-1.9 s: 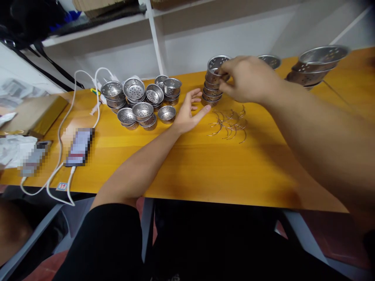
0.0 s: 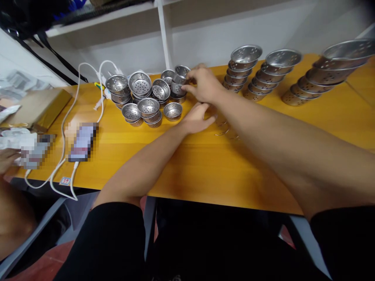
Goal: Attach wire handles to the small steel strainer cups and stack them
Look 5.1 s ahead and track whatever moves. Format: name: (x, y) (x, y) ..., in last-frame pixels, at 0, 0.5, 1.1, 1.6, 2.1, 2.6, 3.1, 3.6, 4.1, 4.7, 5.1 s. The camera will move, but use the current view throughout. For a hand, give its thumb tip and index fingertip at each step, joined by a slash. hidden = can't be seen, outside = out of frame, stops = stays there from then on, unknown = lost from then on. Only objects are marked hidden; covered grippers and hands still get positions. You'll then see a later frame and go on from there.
perforated steel strainer cup: (182, 74) (230, 81) (214, 105) (217, 107) (218, 105) (220, 106) (211, 98) (215, 101) (229, 97) (219, 95) (219, 94)
perforated steel strainer cup: (179, 86) (212, 93) (206, 116) (207, 117) (207, 117) (207, 116) (206, 112) (206, 117) (206, 108) (209, 105) (215, 110)
left hand: (215, 118)/(215, 108) (220, 113)/(210, 87) (224, 116)/(224, 97) (225, 118)/(221, 103) (223, 118)/(223, 99) (224, 119)/(222, 99) (213, 88)/(211, 95) (218, 106)/(213, 92) (205, 84)/(211, 97) (220, 116)/(204, 98) (224, 128)/(222, 101)
right hand: (174, 85)/(182, 84) (223, 105)/(221, 99) (214, 124)/(211, 111) (219, 127)/(215, 120) (225, 118)/(231, 115) (229, 115)/(234, 112) (222, 125)/(227, 120) (227, 117)/(228, 117) (231, 108)/(227, 109) (222, 110)/(217, 102) (219, 121)/(210, 114)

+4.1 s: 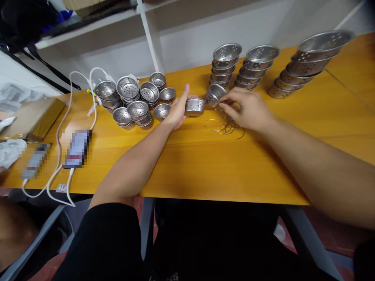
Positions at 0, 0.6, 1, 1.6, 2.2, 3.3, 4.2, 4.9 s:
perforated steel strainer cup: (215, 95) (207, 94) (199, 107) stops
perforated steel strainer cup: (195, 107) (198, 104) (204, 109) (203, 109) (202, 108) (201, 97) (202, 99) (196, 97)
left hand: (190, 84)/(199, 96) (208, 114)/(193, 97) (213, 126)/(209, 99) (211, 122)/(211, 96) (209, 119)/(209, 94) (204, 104)/(195, 87) (203, 106)/(197, 88) (210, 114)/(198, 82)
right hand: (218, 105)/(215, 106) (210, 108)/(205, 100) (208, 119)/(199, 113) (208, 121)/(206, 113) (208, 118)/(213, 113) (207, 116)/(206, 89) (209, 113)/(202, 98) (215, 107)/(205, 90)

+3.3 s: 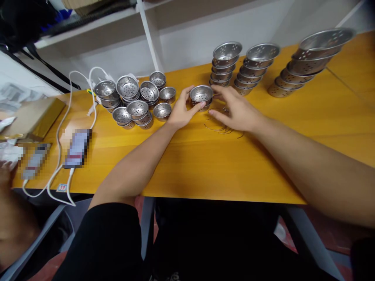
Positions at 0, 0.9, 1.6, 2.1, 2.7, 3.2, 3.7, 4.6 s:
perforated steel strainer cup: (162, 112) (162, 112) (162, 112) (163, 113) (210, 97) (223, 80) (211, 96) (204, 94)
left hand: (204, 104)/(195, 86) (203, 105)/(197, 87) (210, 113)/(198, 82) unknown
right hand: (207, 115)/(206, 89) (209, 113)/(202, 97) (215, 107)/(205, 89) (156, 129)/(167, 128) (207, 102)/(196, 96) (215, 98)/(206, 90) (206, 108)/(198, 98) (211, 105)/(208, 104)

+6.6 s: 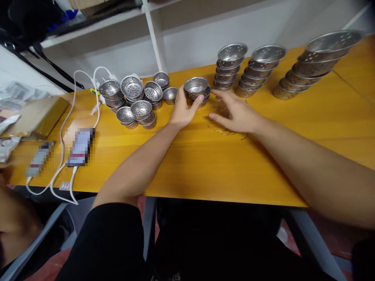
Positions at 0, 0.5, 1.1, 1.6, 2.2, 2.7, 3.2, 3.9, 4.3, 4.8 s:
perforated steel strainer cup: (196, 88) (198, 90) (201, 92) (203, 91) (203, 91) (203, 89) (204, 89) (210, 85) (209, 81) (209, 81)
perforated steel strainer cup: (170, 96) (170, 96) (170, 96) (170, 96) (170, 96) (171, 95) (179, 97) (188, 94) (202, 98) (202, 106)
right hand: (208, 117)/(206, 95) (207, 118)/(206, 89) (206, 119)/(202, 89) (204, 123)/(199, 91) (202, 123)/(199, 91) (203, 125)/(203, 90) (209, 111)/(209, 86) (208, 114)/(203, 98) (212, 108)/(208, 95) (203, 126)/(200, 120)

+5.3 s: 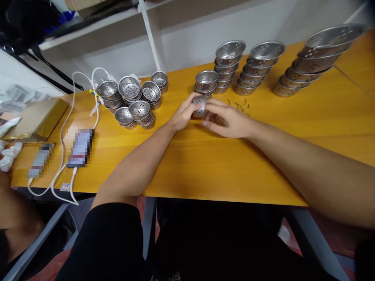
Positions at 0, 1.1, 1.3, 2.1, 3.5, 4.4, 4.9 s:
perforated steel strainer cup: (207, 80) (207, 80) (207, 80) (207, 80) (209, 95) (201, 87) (201, 87)
perforated steel strainer cup: (199, 107) (201, 105) (200, 105) (196, 107) (197, 84) (202, 88) (201, 81)
left hand: (204, 102)/(203, 101) (203, 108)/(205, 98) (203, 108)/(205, 97) (184, 82)/(195, 107) (207, 88)/(190, 70) (208, 93)/(202, 78) (202, 94)/(193, 73)
right hand: (200, 127)/(191, 114) (204, 119)/(204, 113) (204, 119)/(205, 114) (206, 122)/(211, 116) (204, 113)/(204, 83) (204, 114)/(201, 82) (199, 121)/(204, 78)

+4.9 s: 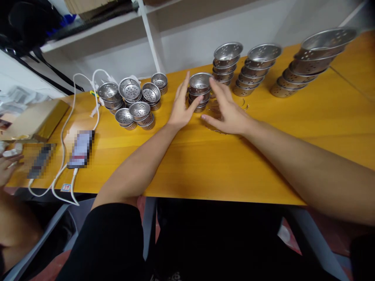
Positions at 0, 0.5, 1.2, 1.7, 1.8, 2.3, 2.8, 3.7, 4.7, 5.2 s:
perforated steel strainer cup: (200, 83) (202, 75) stops
perforated steel strainer cup: (151, 93) (151, 93) (153, 94) (157, 94) (160, 92) (165, 92) (163, 92) (172, 72) (219, 90) (203, 104)
short stack of steel strainer cups: (154, 105) (154, 105) (154, 106) (157, 106) (159, 105) (162, 104) (161, 103) (169, 92) stops
left hand: (202, 94)/(192, 74) (191, 99)/(186, 84) (187, 106)/(180, 94) (189, 104)/(184, 90) (191, 103)/(186, 89) (193, 102)/(192, 93) (192, 103)/(190, 94) (200, 102)/(203, 85) (203, 103)/(207, 85) (212, 111)/(207, 97)
right hand: (199, 121)/(203, 79) (201, 124)/(195, 107) (201, 122)/(195, 109) (201, 122)/(196, 109) (201, 122)/(196, 109) (201, 123)/(195, 110) (201, 123)/(195, 110) (201, 124)/(195, 113) (213, 103)/(213, 81) (205, 120)/(199, 113)

